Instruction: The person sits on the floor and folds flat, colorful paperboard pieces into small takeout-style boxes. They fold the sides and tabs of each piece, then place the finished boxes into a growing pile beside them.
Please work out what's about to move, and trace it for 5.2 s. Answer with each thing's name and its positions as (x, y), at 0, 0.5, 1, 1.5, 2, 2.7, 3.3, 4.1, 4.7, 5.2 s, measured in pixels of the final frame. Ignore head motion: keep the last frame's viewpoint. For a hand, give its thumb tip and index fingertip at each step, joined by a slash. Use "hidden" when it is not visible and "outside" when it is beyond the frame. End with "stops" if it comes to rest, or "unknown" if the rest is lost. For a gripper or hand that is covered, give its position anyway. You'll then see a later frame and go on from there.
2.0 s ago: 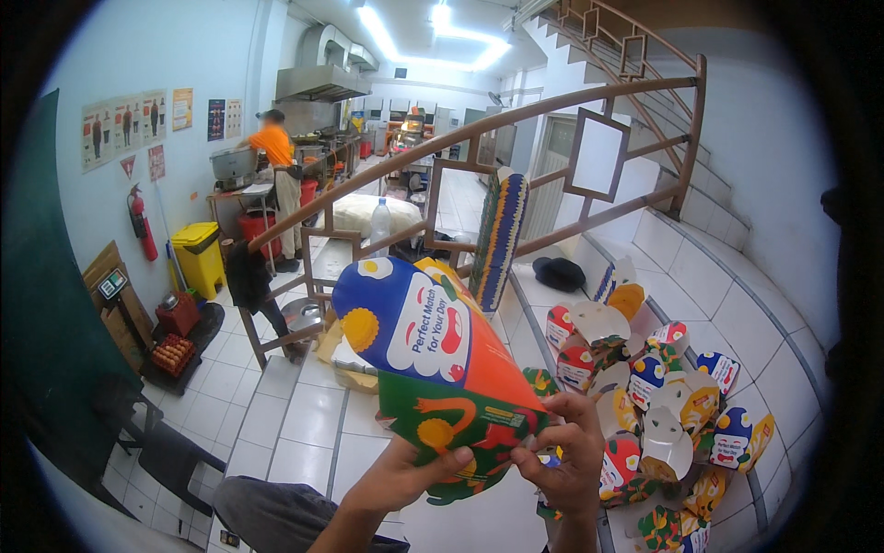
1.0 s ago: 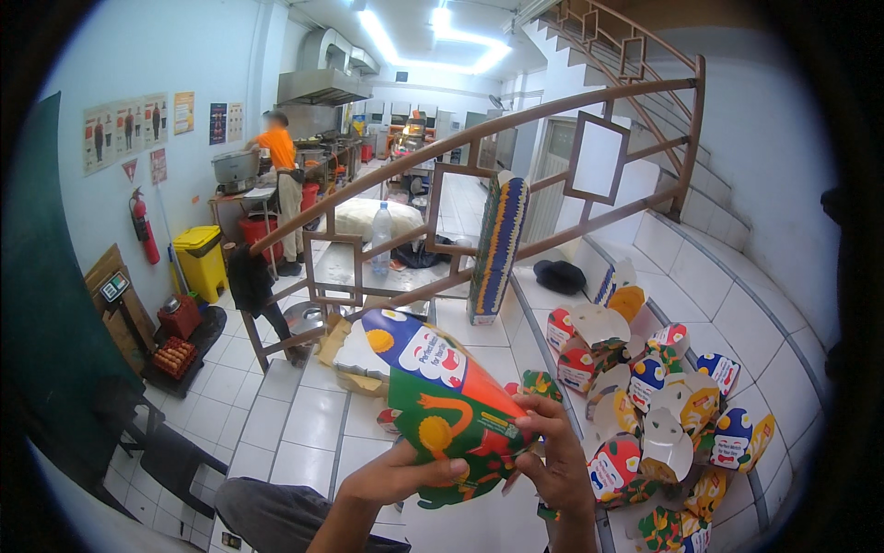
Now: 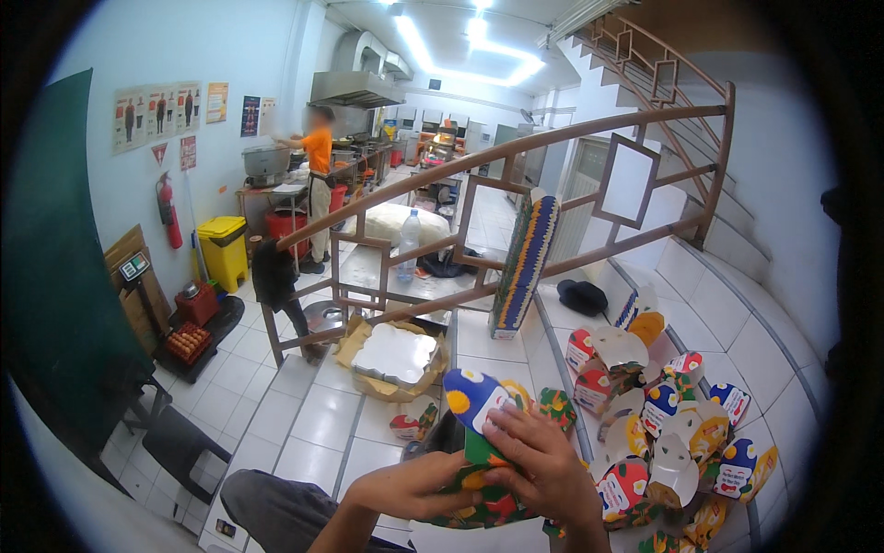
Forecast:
colorful paperboard takeout box: (486, 449) (513, 456) (486, 461) (488, 457) (493, 464) (491, 454) (491, 458) (491, 466) (458, 379) (523, 402)
left hand: (477, 500)/(493, 473) (478, 476)/(493, 451) (484, 459)/(490, 453) (497, 494)/(511, 463) (489, 502)/(509, 469) (506, 508)/(534, 482) (503, 497)/(526, 474) (486, 498)/(510, 455) (474, 476)/(501, 455) (484, 465)/(443, 376)
right hand: (485, 476)/(485, 427) (544, 440)/(544, 415) (514, 481)/(504, 452) (528, 479)/(538, 467) (543, 488)/(549, 480) (548, 479)/(546, 468) (551, 479)/(554, 463) (541, 474)/(547, 461) (517, 456)/(549, 392) (539, 433)/(563, 402)

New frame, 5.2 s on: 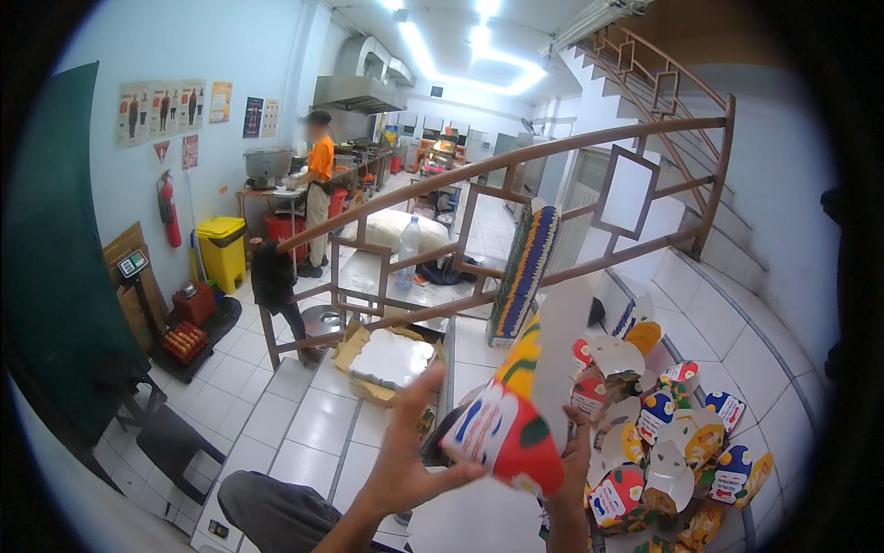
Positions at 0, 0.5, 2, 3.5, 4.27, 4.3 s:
colorful paperboard takeout box: (522, 408) (532, 404) (517, 402) (461, 470) (479, 442) (483, 437)
left hand: (486, 468)/(446, 381) (507, 484)/(522, 425) (503, 475)/(508, 462) (463, 507)/(483, 469) (474, 457)/(482, 437) (468, 442)/(474, 429)
right hand: (538, 438)/(561, 409) (541, 465)/(544, 429) (509, 488)/(533, 461) (511, 496)/(525, 461) (514, 461)/(538, 421) (510, 463)/(537, 421)

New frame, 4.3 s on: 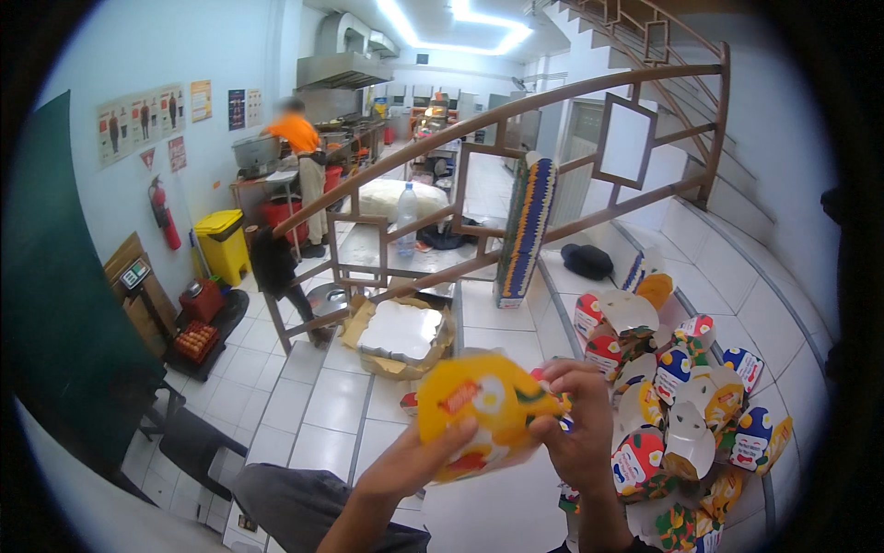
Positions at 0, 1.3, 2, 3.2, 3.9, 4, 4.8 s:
colorful paperboard takeout box: (486, 412) (494, 393) (489, 386) (483, 402) (692, 342) (723, 313) (696, 381)
left hand: (470, 419)/(478, 402) (494, 421)/(495, 393) (478, 414)/(479, 392) (477, 433)/(470, 388) (497, 468)/(505, 411) (500, 468)/(508, 412) (402, 461)/(381, 435)
right hand: (515, 440)/(543, 392) (508, 467)/(513, 450) (504, 442)/(520, 435) (505, 436)/(539, 402) (674, 382)/(733, 331) (714, 337)/(764, 305) (531, 476)/(556, 439)

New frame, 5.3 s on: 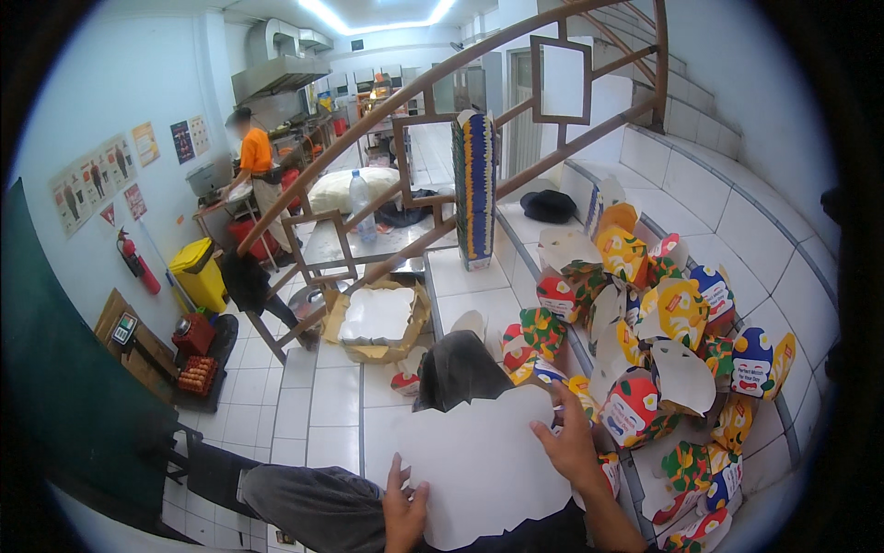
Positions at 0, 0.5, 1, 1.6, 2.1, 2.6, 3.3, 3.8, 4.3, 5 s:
colorful paperboard takeout box: (481, 466) (478, 424) (423, 382) (434, 355) (451, 323) (392, 336) (456, 319) (456, 328) (446, 353) (450, 420)
left hand: (426, 486)/(398, 461) (447, 506)/(451, 504) (490, 433)/(496, 379) (472, 415)/(484, 381) (436, 403)/(374, 370) (417, 400)/(420, 373) (450, 418)/(454, 379) (436, 402)/(446, 380) (450, 409)/(461, 383) (400, 475)/(453, 378)
right hand: (533, 425)/(554, 385) (553, 450)/(524, 406) (516, 427)/(502, 398) (492, 412)/(499, 381) (549, 340)/(563, 341) (494, 421)/(510, 387) (496, 411)/(517, 388) (485, 408)/(514, 405) (482, 412)/(513, 373) (460, 402)/(495, 322)

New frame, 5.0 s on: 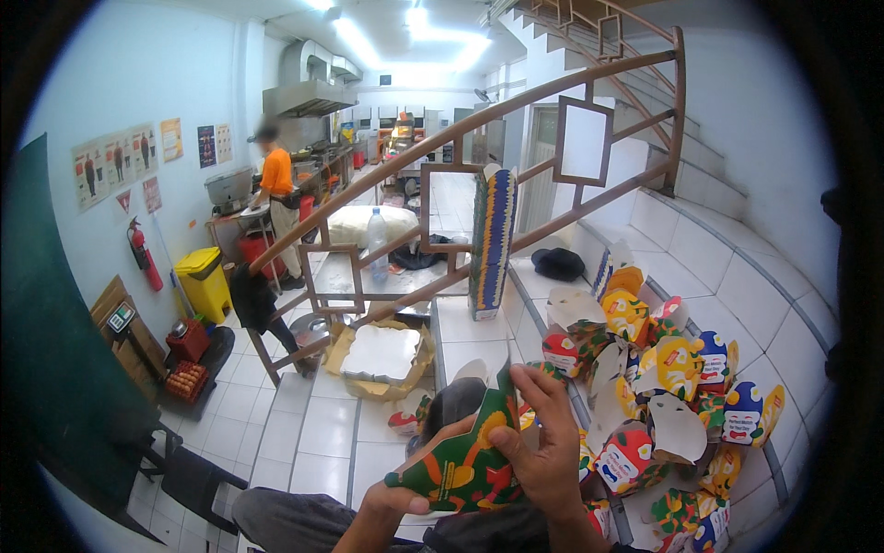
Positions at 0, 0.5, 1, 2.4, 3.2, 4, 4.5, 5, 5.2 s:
colorful paperboard takeout box: (472, 453) (466, 457) (476, 444) (464, 438) (466, 433) (465, 431) (455, 431) (503, 355) (517, 357)
left hand: (422, 502)/(470, 418) (418, 490)/(478, 425) (468, 458)/(475, 433) (480, 476)/(491, 451) (481, 480)/(493, 439) (480, 481)/(495, 450) (470, 484)/(489, 441) (508, 480)/(520, 453) (463, 450)/(420, 394)
right hand: (485, 438)/(519, 369) (483, 442)/(501, 388) (512, 420)/(515, 395) (513, 459)/(508, 440) (504, 461)/(511, 408) (519, 436)/(510, 405) (503, 443)/(504, 401) (544, 404)/(556, 377) (540, 410)/(550, 384)

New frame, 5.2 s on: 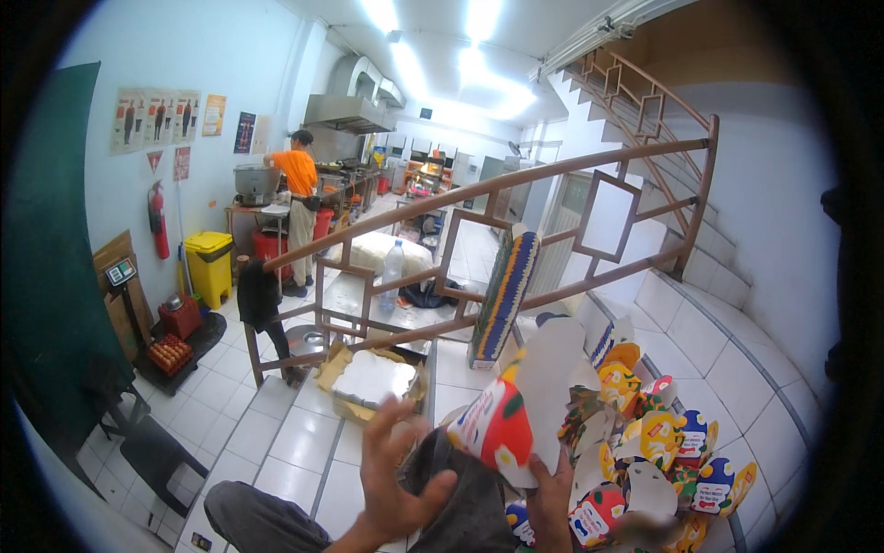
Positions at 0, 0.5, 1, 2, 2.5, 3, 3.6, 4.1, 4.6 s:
colorful paperboard takeout box: (518, 408) (511, 427) (492, 442) (496, 425) (479, 471) (468, 485) (462, 494) (464, 485) (459, 454)
left hand: (469, 481)/(443, 424) (472, 497)/(493, 446) (493, 500)/(513, 464) (479, 487)/(487, 480) (473, 487)/(457, 427) (468, 511)/(481, 480) (465, 522)/(484, 487) (467, 507)/(479, 475) (428, 424)/(437, 423)
right hand: (531, 459)/(542, 438) (536, 473)/(544, 436) (497, 506)/(498, 485) (500, 493)/(515, 476) (500, 522)/(511, 496) (498, 507)/(516, 483) (506, 509)/(524, 484) (506, 492)/(523, 473) (462, 528)/(463, 487)

